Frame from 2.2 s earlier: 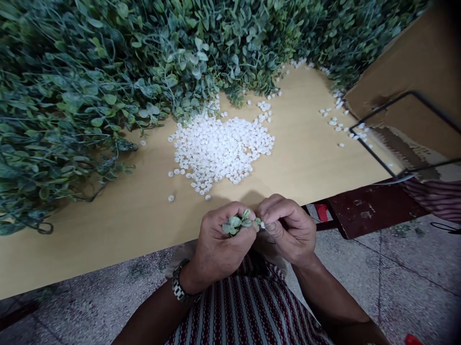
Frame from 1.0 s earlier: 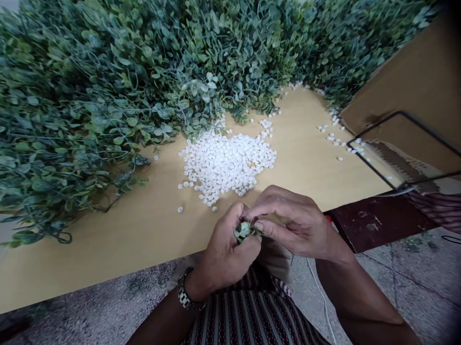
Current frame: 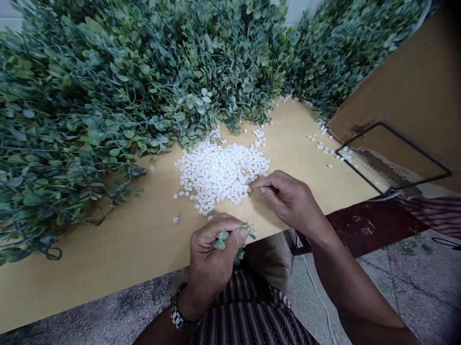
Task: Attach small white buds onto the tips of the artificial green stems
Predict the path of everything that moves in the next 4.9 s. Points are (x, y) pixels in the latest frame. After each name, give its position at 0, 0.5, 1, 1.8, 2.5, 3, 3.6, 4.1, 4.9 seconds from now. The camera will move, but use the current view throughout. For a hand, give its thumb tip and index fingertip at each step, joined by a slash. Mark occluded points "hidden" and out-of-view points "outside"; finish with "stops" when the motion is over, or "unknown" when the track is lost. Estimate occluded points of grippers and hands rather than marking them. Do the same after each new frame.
green leafy sprig: (232, 239) (229, 235) (231, 236) (236, 244) (237, 249) stops
small white bud: hidden (260, 198) (260, 202) (261, 239) (261, 245) (258, 245) (257, 246) (258, 250) hidden
left hand: (248, 232)/(250, 235) (239, 229)/(242, 232) (240, 228)/(245, 235) (251, 238)/(256, 249) (251, 244)/(259, 254) (256, 243)/(259, 256) (256, 244)/(260, 257) (258, 246)/(259, 260) (255, 243)/(257, 255)
right hand: (261, 193)/(254, 193) (265, 199)/(263, 202) (265, 202)/(263, 205) (264, 238)/(263, 241) (261, 245)/(261, 246) (259, 245)/(258, 246) (258, 246)/(259, 248) (258, 251)/(259, 248) (256, 245)/(260, 245)

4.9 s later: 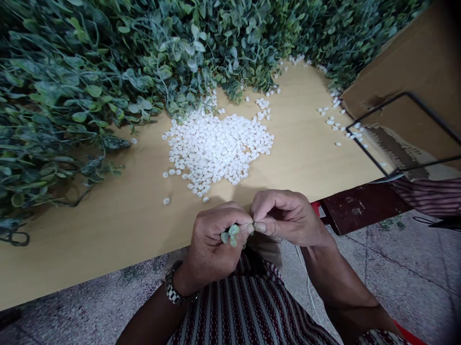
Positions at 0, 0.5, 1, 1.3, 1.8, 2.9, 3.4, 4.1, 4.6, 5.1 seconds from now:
green leafy sprig: (234, 233) (244, 236) (247, 234) (250, 236) (251, 239) (255, 238) (266, 240) (263, 231) (255, 220) (249, 225)
small white bud: hidden hidden (251, 162) (261, 201) (252, 184) (267, 183) (260, 182) (253, 186) (249, 182) (261, 192)
left hand: (255, 226)/(257, 239) (237, 217)/(242, 217) (249, 213)/(255, 217) (248, 216)/(258, 200) (248, 212)/(250, 219) (252, 214)/(257, 220) (254, 213)/(261, 224) (251, 204)/(258, 209) (242, 196)/(247, 203) (244, 200)/(247, 203)
right hand: (256, 228)/(260, 227) (267, 187)/(262, 191) (259, 164)/(253, 168) (265, 197)/(262, 200) (259, 185)/(254, 187) (272, 185)/(269, 183) (265, 186)/(264, 185) (259, 189)/(254, 188) (255, 185)/(253, 188) (264, 194)/(261, 193)

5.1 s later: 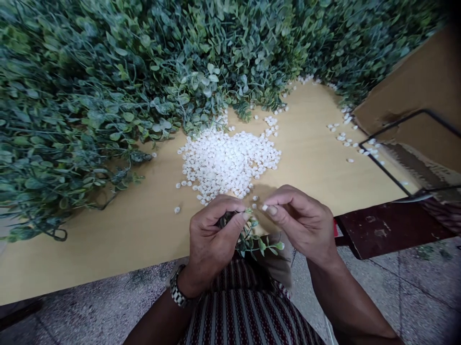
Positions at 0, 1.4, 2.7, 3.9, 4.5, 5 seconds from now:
green leafy sprig: (252, 239) (259, 250) (257, 254) (259, 256) (256, 265) (260, 266)
small white bud: (265, 207) (265, 231) (265, 232) (264, 233) (257, 229) (256, 231)
left hand: (248, 214)/(251, 217) (256, 228)/(264, 235) (257, 230)/(263, 238) (261, 231)/(264, 245) (256, 228)/(259, 232) (261, 231)/(258, 235)
right hand: (268, 209)/(264, 209) (267, 231)/(262, 231) (267, 230)/(264, 233) (263, 231)/(264, 234) (262, 229)/(262, 233) (255, 230)/(266, 234)

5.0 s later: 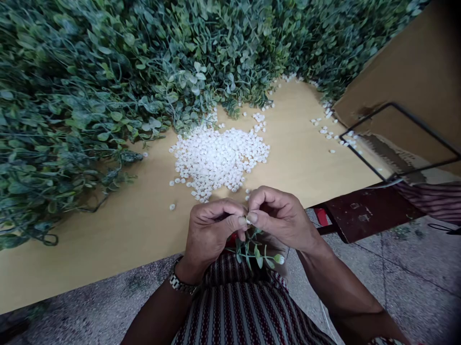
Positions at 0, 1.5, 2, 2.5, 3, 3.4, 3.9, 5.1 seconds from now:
green leafy sprig: hidden hidden (105, 156) (94, 121) (64, 100) (130, 191) (179, 220) (215, 219)
green sprig with curved stems: hidden hidden hidden hidden (145, 159) (146, 171) stops
left hand: (253, 219)/(251, 222) (57, 205)/(34, 177) (48, 181)/(36, 149) (51, 190)/(42, 160) (105, 168)/(114, 150) unknown

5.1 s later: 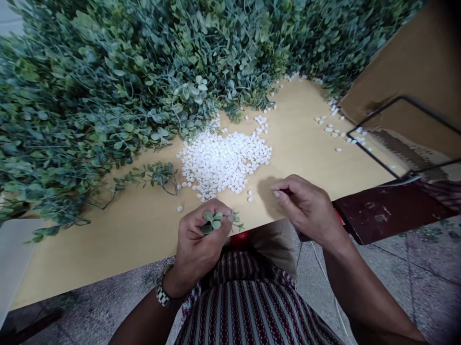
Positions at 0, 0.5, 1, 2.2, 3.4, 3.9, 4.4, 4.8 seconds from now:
green leafy sprig: (218, 220) (221, 220) (228, 226) (235, 230) (217, 226) (214, 217) (220, 221) (220, 222)
small white bud: hidden (247, 200) (253, 220) (248, 226) (231, 221) (223, 210) (232, 214) (234, 216)
left hand: (232, 216)/(233, 226) (234, 216)/(234, 225) (242, 222)/(249, 226) (244, 222)/(246, 236) (233, 223)/(232, 223) (228, 217)/(225, 217) (235, 222)/(235, 222) (235, 223)/(236, 223)
right hand: (274, 196)/(270, 199) (253, 200)/(250, 202) (253, 219)/(251, 222) (249, 223)/(250, 228) (250, 211)/(246, 214) (251, 193)/(250, 198) (247, 216)/(248, 220) (246, 216)/(245, 220)

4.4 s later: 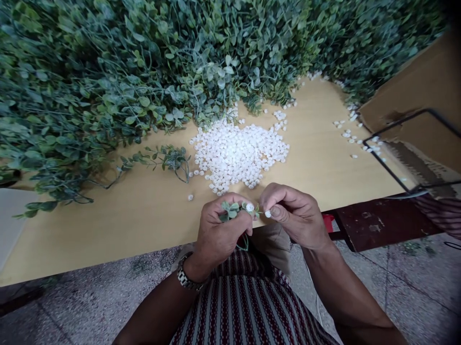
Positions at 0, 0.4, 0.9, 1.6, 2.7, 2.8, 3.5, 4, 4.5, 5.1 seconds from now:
green leafy sprig: (236, 213) (236, 214) (237, 214) (238, 216) (248, 215) (247, 217) (251, 214) (250, 211) (260, 221) (259, 225)
small white bud: (268, 214) (265, 214) (264, 214) (262, 215) (264, 213) (264, 214) (265, 216) (264, 212) (270, 229) (268, 234)
small white bud: hidden hidden hidden hidden hidden hidden hidden (255, 182) (272, 212) (272, 218)
left hand: (252, 215)/(252, 215) (251, 216)/(254, 216) (248, 215)/(253, 217) (247, 215)/(254, 217) (256, 216)/(258, 217) (260, 218)/(258, 221) (248, 209)/(252, 221) (249, 205)/(253, 213) (263, 214)/(273, 219) (262, 218)/(271, 230)
right hand: (268, 210)/(267, 214) (265, 210)/(264, 214) (266, 210)/(264, 214) (265, 213)/(261, 215) (267, 209)/(262, 199) (261, 212)/(255, 209) (267, 185)/(261, 189) (264, 183)/(260, 186) (272, 210)/(271, 212) (273, 216)/(271, 218)

